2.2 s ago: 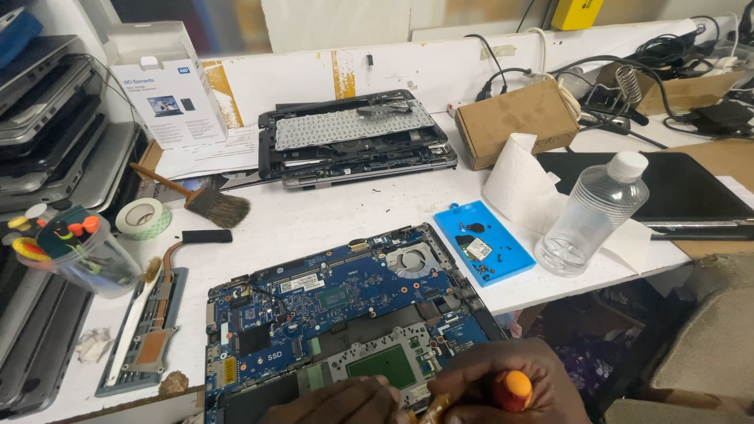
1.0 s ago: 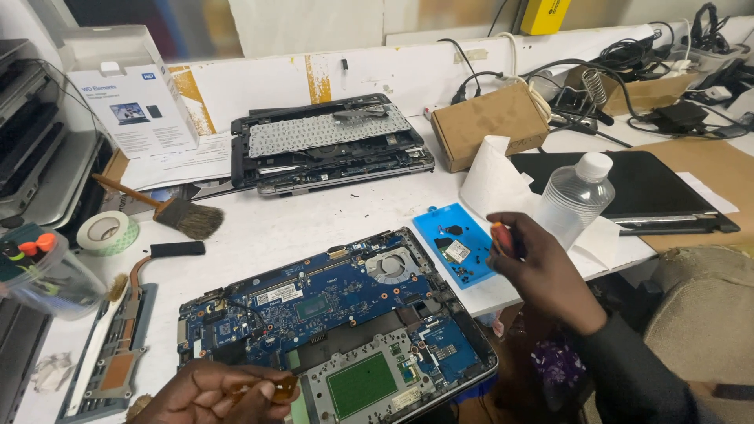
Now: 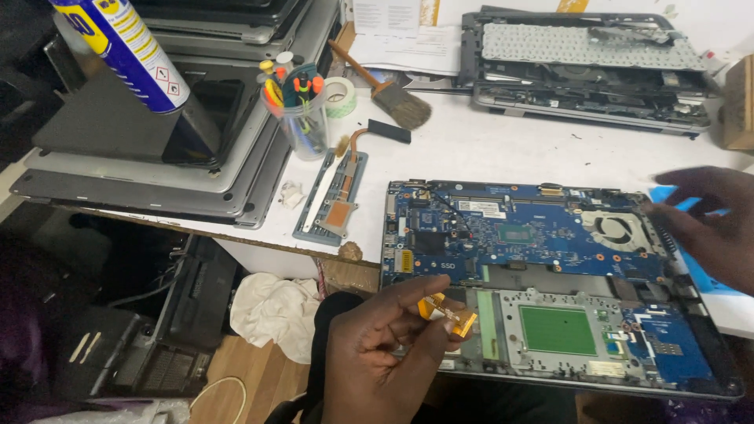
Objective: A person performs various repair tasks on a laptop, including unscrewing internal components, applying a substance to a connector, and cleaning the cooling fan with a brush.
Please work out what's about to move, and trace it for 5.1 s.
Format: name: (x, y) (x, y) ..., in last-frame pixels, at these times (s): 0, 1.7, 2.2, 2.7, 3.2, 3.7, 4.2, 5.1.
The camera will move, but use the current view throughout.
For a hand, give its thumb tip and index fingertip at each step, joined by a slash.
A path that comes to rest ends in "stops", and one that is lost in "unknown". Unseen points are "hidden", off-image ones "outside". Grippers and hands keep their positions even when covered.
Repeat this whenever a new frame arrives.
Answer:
orange flex ribbon cable: (448, 314) (346, 261) (353, 255) (343, 264) (337, 262) (341, 260) (359, 261) (346, 273)
clear plastic bottle with white cap: hidden (611, 194) (452, 225) (428, 235) (413, 225) (426, 224) (448, 226) (406, 246)
left hand: (442, 319)/(442, 278) (325, 263)/(338, 233) (337, 263)/(354, 231) (337, 268)/(354, 236) (328, 272)/(342, 237) (328, 268)/(345, 239) (345, 267)/(357, 251) (329, 264)/(348, 239)
right hand: (644, 209)/(657, 184) (587, 247)/(566, 171) (480, 254)/(430, 177) (468, 254)/(410, 194) (449, 244)/(399, 190) (467, 230)/(414, 186) (467, 257)/(437, 190) (457, 263)/(404, 204)

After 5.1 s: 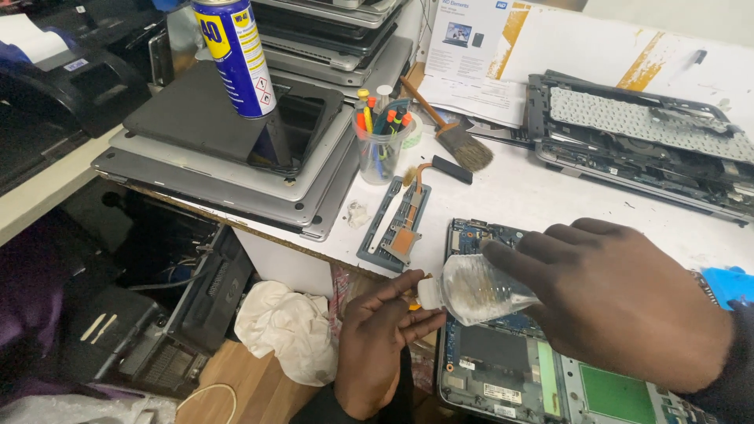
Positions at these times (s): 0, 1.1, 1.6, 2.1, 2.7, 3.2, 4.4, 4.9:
orange flex ribbon cable: (415, 305) (428, 295) (399, 277) (364, 268) (408, 277) (386, 284) (372, 283) (374, 280)
clear plastic bottle with white cap: (483, 290) outside hidden hidden hidden hidden hidden hidden
white toothbrush: (391, 212) (391, 212) (391, 212) (378, 229) (470, 269) (444, 270) (419, 275) (417, 266)
left hand: (403, 294)/(416, 271) (430, 305)/(426, 284) (396, 278)/(400, 261) (359, 273)/(366, 251) (402, 278)/(406, 259) (382, 287)/(384, 262) (366, 282)/(367, 259) (371, 285)/(370, 261)
right hand: (537, 315)/(493, 249) outside unknown

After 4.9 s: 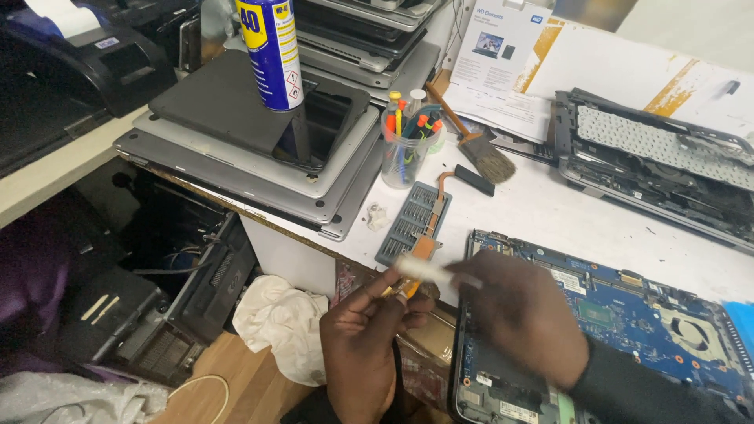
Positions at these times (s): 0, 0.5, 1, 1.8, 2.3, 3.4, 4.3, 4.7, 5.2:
orange flex ribbon cable: (404, 287) (413, 289) hidden hidden (416, 300) (379, 290) (729, 341) outside outside
white toothbrush: (450, 277) (466, 259) (463, 307) (443, 309) (458, 289) (505, 219) (436, 218) stops
left hand: (401, 292)/(401, 268) (406, 295)/(407, 271) (420, 306)/(413, 293) (422, 312)/(364, 248) (416, 310)/(372, 252) (381, 302)/(348, 262) (681, 343)/(729, 341) (729, 404)/outside (678, 388)/(701, 360)
right hand: (461, 281)/(449, 275) (469, 280)/(457, 269) (475, 309)/(457, 299) (485, 304)/(454, 298) (487, 300)/(464, 295) (516, 228)/(513, 221) outside/(728, 310) outside outside

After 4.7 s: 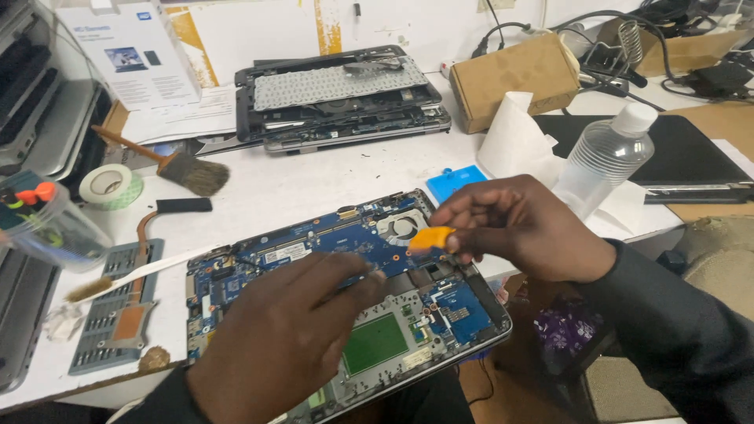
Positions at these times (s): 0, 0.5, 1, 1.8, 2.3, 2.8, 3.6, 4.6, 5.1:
orange flex ribbon cable: (431, 239) (441, 244) (436, 248) (433, 253) stops
left hand: (353, 309)/(376, 282) (387, 289)/(395, 255) (427, 269)/(427, 253) (406, 256)/(416, 246) (409, 249)/(422, 244) (416, 243)/(421, 253) (415, 243)/(415, 257) (411, 249)/(412, 258) (419, 257)/(412, 260)
right hand: (446, 247)/(429, 226) (456, 237)/(450, 234) (445, 235)/(444, 233) (445, 232)/(435, 236) (444, 231)/(432, 237) (443, 234)/(430, 237) (427, 234)/(423, 240) (428, 238)/(420, 241) (421, 248)/(421, 244)

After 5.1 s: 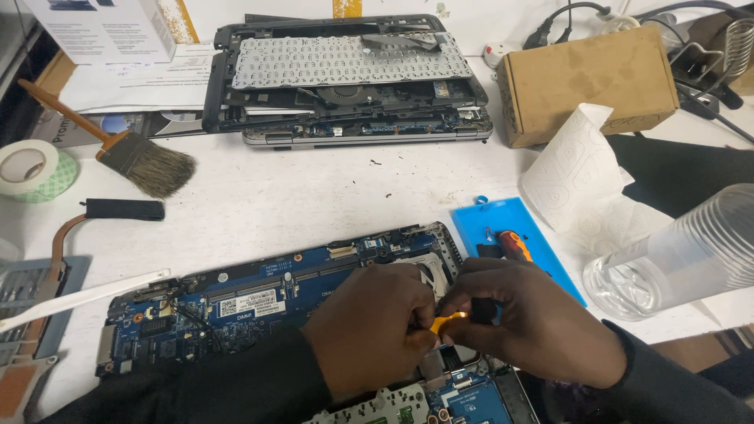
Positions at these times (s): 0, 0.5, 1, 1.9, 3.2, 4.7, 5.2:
left hand: (432, 339)/(423, 344) (414, 310)/(421, 330) (426, 320)/(442, 315) (437, 327)/(449, 317) (276, 417)/(240, 414) unknown
right hand: (438, 335)/(440, 328) (448, 313)/(443, 320) (502, 311)/(485, 301) (500, 297)/(489, 284) unknown

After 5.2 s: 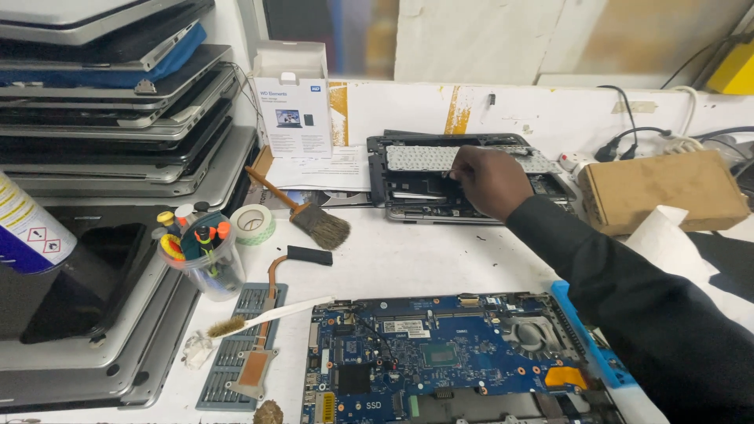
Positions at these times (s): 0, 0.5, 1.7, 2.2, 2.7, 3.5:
white toothbrush: (271, 314) (271, 314) (261, 310) outside outside outside
laptop cooling fan: hidden (468, 224) outside outside outside outside
right hand: (463, 171)/(457, 168) (490, 181)/(501, 187) (263, 327)/(266, 321) outside outside outside

